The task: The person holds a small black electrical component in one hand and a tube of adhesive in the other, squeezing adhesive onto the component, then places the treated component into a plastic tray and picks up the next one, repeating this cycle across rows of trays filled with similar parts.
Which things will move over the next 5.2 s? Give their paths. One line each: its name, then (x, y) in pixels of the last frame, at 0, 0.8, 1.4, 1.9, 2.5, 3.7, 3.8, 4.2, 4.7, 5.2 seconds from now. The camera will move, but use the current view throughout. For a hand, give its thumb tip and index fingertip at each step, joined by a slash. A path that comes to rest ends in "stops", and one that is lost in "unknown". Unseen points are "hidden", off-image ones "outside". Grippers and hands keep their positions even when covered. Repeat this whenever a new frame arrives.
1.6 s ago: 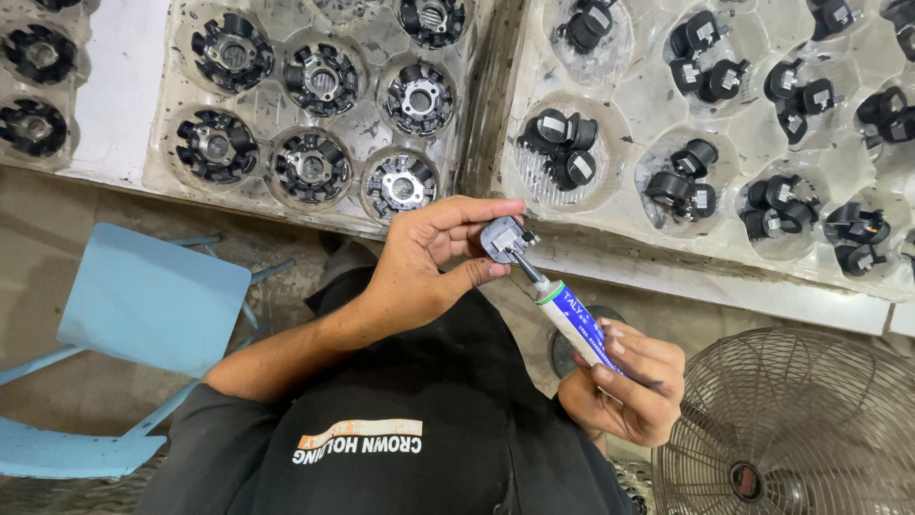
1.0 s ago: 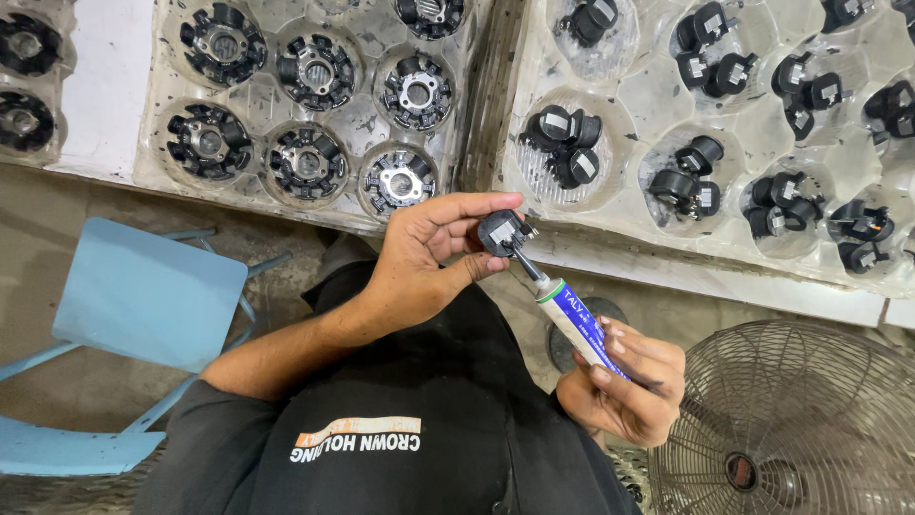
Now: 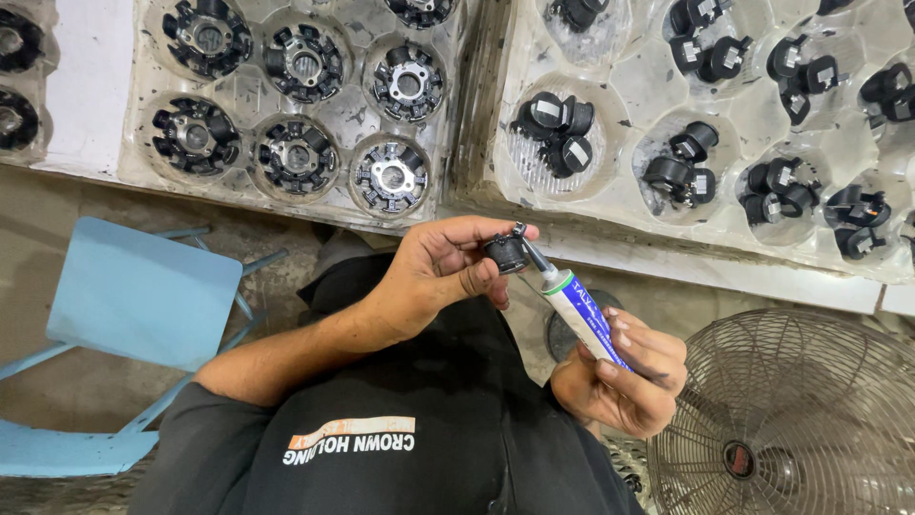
blue and white adhesive tube: (583, 316) (660, 324) (653, 322) (648, 319) (575, 291) (433, 231) (436, 230) (440, 225) (457, 217) (465, 216)
small black coil component: (508, 252) (548, 72) (619, 21) stops
small black coil component: (579, 10) (579, 10) (587, 13) (592, 15) (463, 107) (340, 112) (342, 112) (350, 106) (383, 138) (387, 142)
left hand: (495, 269)/(525, 233) (545, 107)/(555, 36) (616, 54)/outside (580, 47)/(604, 1) (451, 140)/(445, 65) (337, 144)/(338, 59) (337, 144)/(342, 59) (345, 135)/(351, 54) (364, 157)/(388, 101) (358, 150)/(406, 121)
right hand: (590, 334)/(613, 363) (670, 355)/(706, 369) (671, 349)/(696, 362) (660, 342)/(693, 357) (580, 316)/(627, 327) (428, 258)/(457, 271) (426, 260)/(455, 271) (423, 259)/(457, 267) (446, 247)/(485, 272) (466, 229)/(491, 259)

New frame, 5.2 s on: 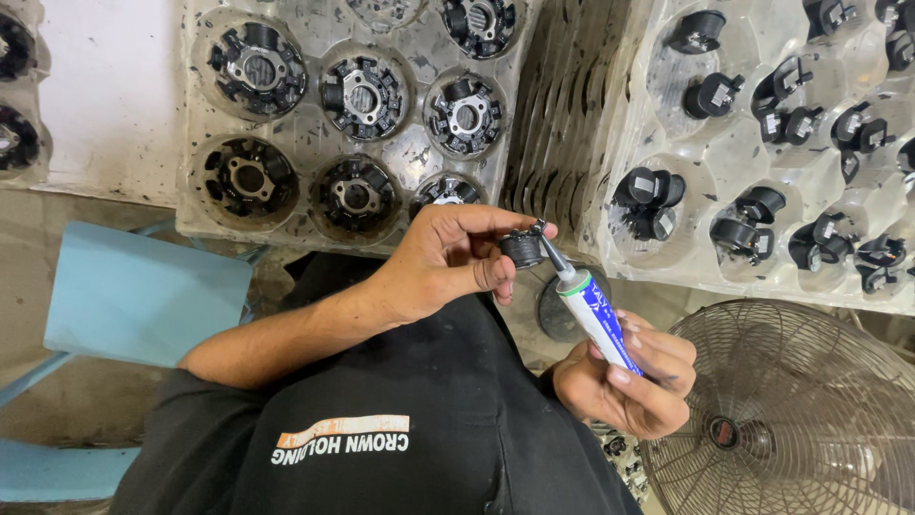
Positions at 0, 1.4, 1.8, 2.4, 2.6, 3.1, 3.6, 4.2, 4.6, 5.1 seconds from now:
blue and white adhesive tube: (596, 318) (712, 335) (723, 326) (715, 329) (716, 340) (680, 347) (666, 347) (654, 349) (653, 351) (662, 343)
small black coil component: (523, 248) (677, 91) (668, 107) stops
small black coil component: (696, 31) (696, 31) (696, 31) (677, 21) (621, 156) (597, 234) (594, 243) (591, 242) (585, 238) (590, 266)
left hand: (514, 272)/(545, 231) (682, 133)/(678, 70) unknown
right hand: (600, 332)/(627, 363) (717, 358)/(746, 389) (728, 343)/(750, 372) (721, 357)/(747, 379) (718, 366)/(752, 379) (676, 365)/(719, 400) (652, 373)/(701, 399) (636, 371)/(680, 398) (631, 373)/(682, 398) (668, 361)/(699, 398)

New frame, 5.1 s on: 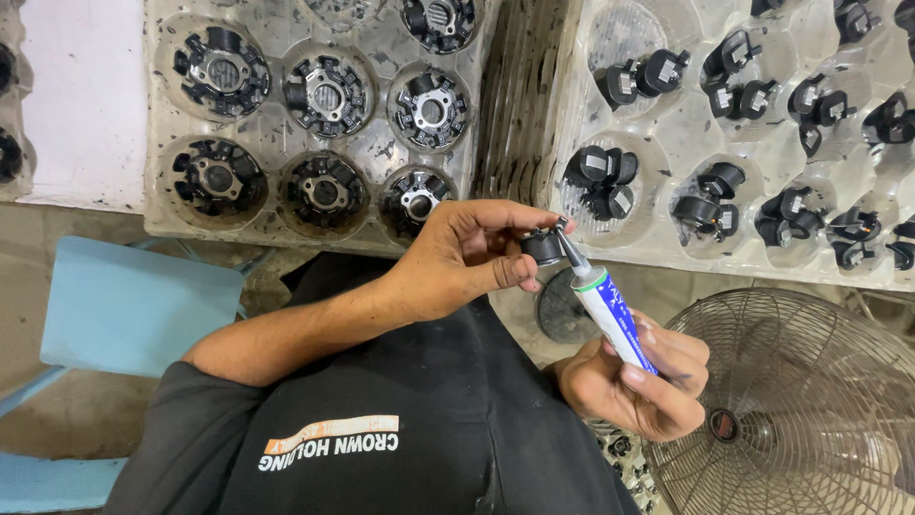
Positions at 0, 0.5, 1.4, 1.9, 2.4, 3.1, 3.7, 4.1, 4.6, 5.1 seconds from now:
blue and white adhesive tube: (610, 315) (606, 311) (678, 351) (750, 347) (788, 330) (799, 325) (742, 358) (742, 371) (731, 375) (731, 377)
small black coil component: (543, 245) (538, 237) (630, 23) (637, 15) (675, 63) (675, 63) hidden hidden hidden hidden
small black coil component: (612, 202) (612, 202) (612, 202) (612, 202) (612, 202) (657, 253) (652, 313) stops
left hand: (527, 266)/(553, 220) (521, 249)/(549, 215) (636, 47)/(594, 31) (623, 37)/(610, 15) (662, 95)/(642, 70) (709, 315)/(717, 281) (688, 352)/(698, 315) (672, 347)/(712, 319) (673, 350)/(702, 314) (663, 345)/(687, 307)
right hand: (618, 333)/(647, 366) (613, 322)/(640, 357) (683, 370)/(708, 408) (757, 367)/(782, 394) (805, 352)/(826, 367) (818, 345)/(844, 351) (756, 367)/(795, 382) (756, 373)/(788, 400) (731, 388)/(767, 411) (737, 391)/(762, 409)

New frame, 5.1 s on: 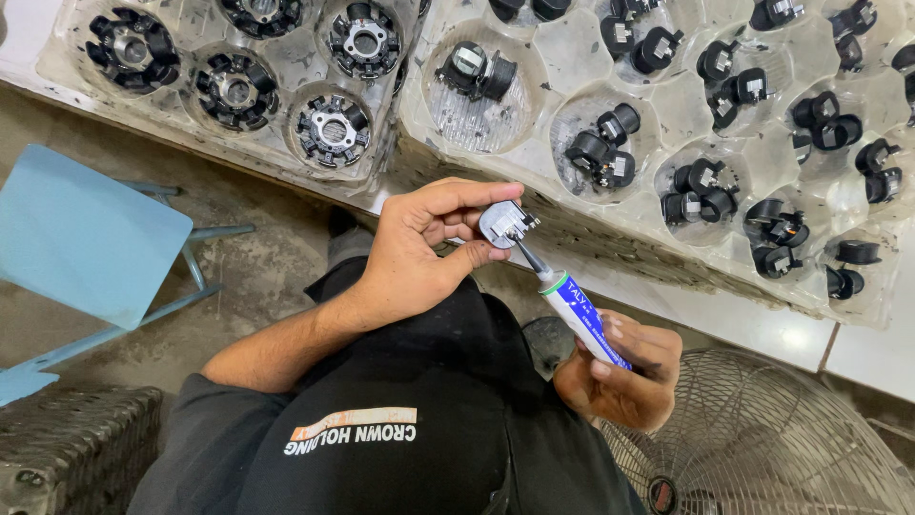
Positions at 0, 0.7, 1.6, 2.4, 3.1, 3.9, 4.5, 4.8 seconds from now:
blue and white adhesive tube: (579, 315) (587, 313) (619, 313) (667, 299) (700, 302) (642, 306) (616, 302) (613, 304)
small black coil component: (503, 223) (522, 253) (512, 240) (485, 128) stops
small black coil component: (465, 66) (465, 66) (465, 66) (461, 69) (457, 73) (514, 214) (535, 220) (536, 220)
left hand: (495, 248)/(513, 189) (506, 270)/(532, 231) (511, 257)/(529, 204) (463, 119)/(507, 104) (468, 90)/(483, 41) (542, 231)/(549, 175) (534, 231)/(560, 183) (539, 234)/(563, 182)
right hand: (584, 335)/(607, 356) (600, 337)/(615, 361) (630, 333)/(655, 362) (676, 317)/(704, 354) (710, 314)/(734, 344) (661, 323)/(693, 345) (613, 316)/(645, 345) (610, 320)/(642, 345)

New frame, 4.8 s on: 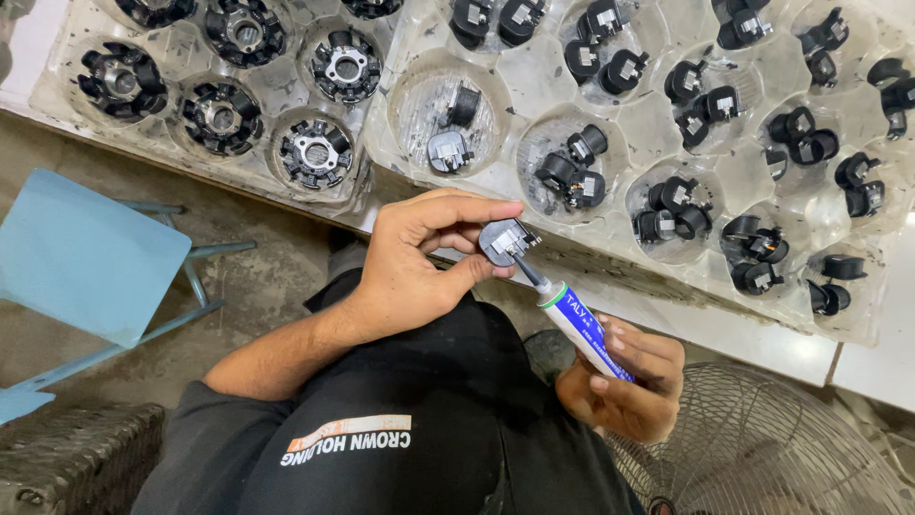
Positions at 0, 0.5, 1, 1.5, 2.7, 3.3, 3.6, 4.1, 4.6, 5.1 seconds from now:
blue and white adhesive tube: (579, 326) (573, 326) (586, 338) (569, 329) (588, 315) (585, 305) (584, 302) (626, 303) (579, 320) (566, 325)
small black coil component: (503, 242) (495, 238) (504, 268) (489, 260) (418, 97) (415, 98) stops
small black coil component: (463, 106) (463, 106) (463, 106) (463, 106) (463, 106) (476, 106) (494, 108) (477, 187) (484, 236) (486, 238)
left hand: (496, 259)/(515, 208) (484, 257)/(506, 205) (495, 291)/(517, 238) (474, 276)/(502, 235) (408, 120)/(409, 75) (474, 120)/(444, 89) (489, 122)/(476, 90) (475, 234)/(454, 174) (488, 256)/(491, 210) (463, 260)/(499, 206)
right hand: (577, 342)/(607, 368) (575, 343)/(596, 372) (600, 345)/(620, 385) (577, 353)/(597, 376) (595, 328)/(624, 362) (590, 322)/(621, 350) (586, 319)/(616, 347) (630, 329)/(667, 345) (595, 339)/(618, 367) (561, 350)/(589, 372)

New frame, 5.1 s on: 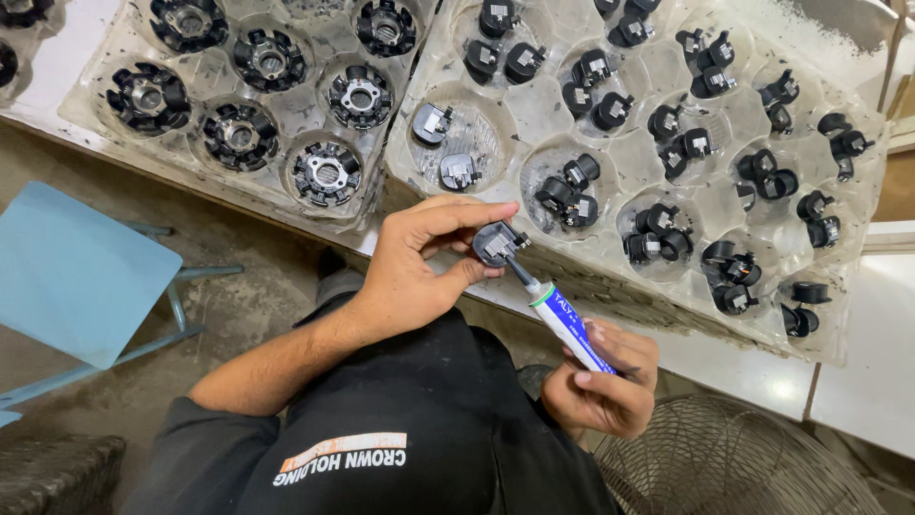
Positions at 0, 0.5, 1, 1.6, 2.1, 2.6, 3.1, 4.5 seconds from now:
blue and white adhesive tube: (568, 326) (563, 322) (564, 310) (573, 320) (566, 326) (629, 341) (621, 328) (600, 298)
small black coil component: (496, 243) (492, 237) (488, 237) (502, 264) (494, 268) (491, 127) (490, 129) (485, 136)
small black coil component: (556, 195) (556, 195) (556, 195) (556, 195) (556, 195) (556, 195) (556, 195) (492, 183)
left hand: (475, 262)/(511, 211) (483, 263)/(506, 206) (491, 263)/(508, 206) (489, 277)/(513, 240) (476, 275)/(514, 256) (486, 154)/(502, 99) (492, 145)/(465, 122) (497, 214)/(516, 145)
right hand: (562, 351)/(589, 369) (571, 337)/(590, 365) (577, 314)/(590, 357) (589, 340)/(597, 364) (577, 327)/(588, 368) (635, 352)/(654, 395) (626, 340)/(648, 380) (604, 325)/(631, 336)

